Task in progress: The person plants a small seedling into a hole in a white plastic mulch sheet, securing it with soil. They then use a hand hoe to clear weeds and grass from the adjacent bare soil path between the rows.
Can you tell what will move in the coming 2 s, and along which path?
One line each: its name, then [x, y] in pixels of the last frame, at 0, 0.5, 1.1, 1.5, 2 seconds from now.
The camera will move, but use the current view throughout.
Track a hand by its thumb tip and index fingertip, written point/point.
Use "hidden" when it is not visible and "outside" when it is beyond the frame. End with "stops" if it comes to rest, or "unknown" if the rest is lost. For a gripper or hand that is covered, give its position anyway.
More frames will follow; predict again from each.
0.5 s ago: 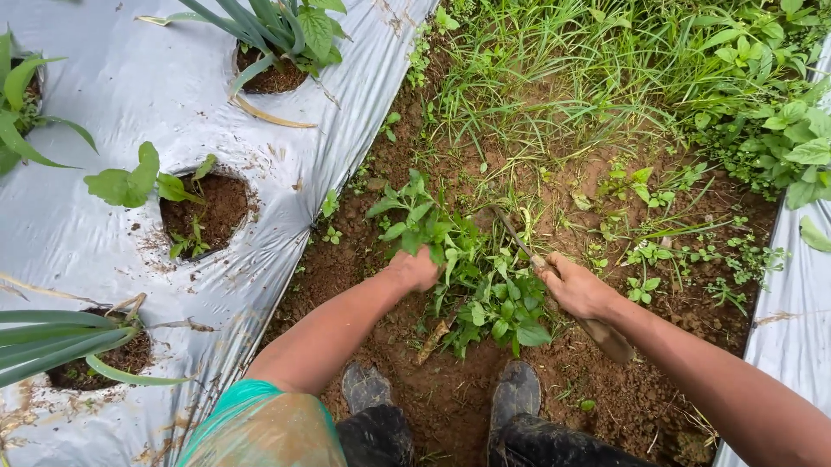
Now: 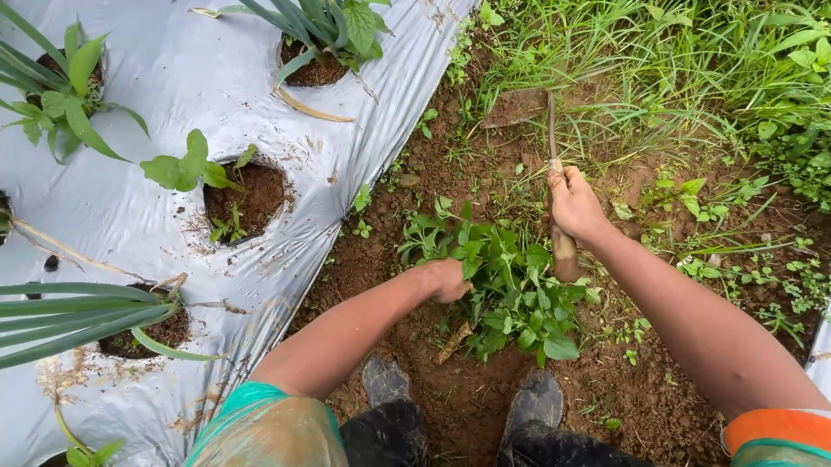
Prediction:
hand hoe with wooden handle: [556, 182] [548, 247] [544, 263] [581, 202] [586, 234]
left hand: [474, 289]/[452, 294] [455, 234]/[444, 235] [456, 261]/[439, 248] stops
right hand: [550, 177]/[544, 185] [553, 250]/[549, 263] [537, 255]/[537, 274] [575, 209]/[567, 217] [589, 237]/[579, 247]

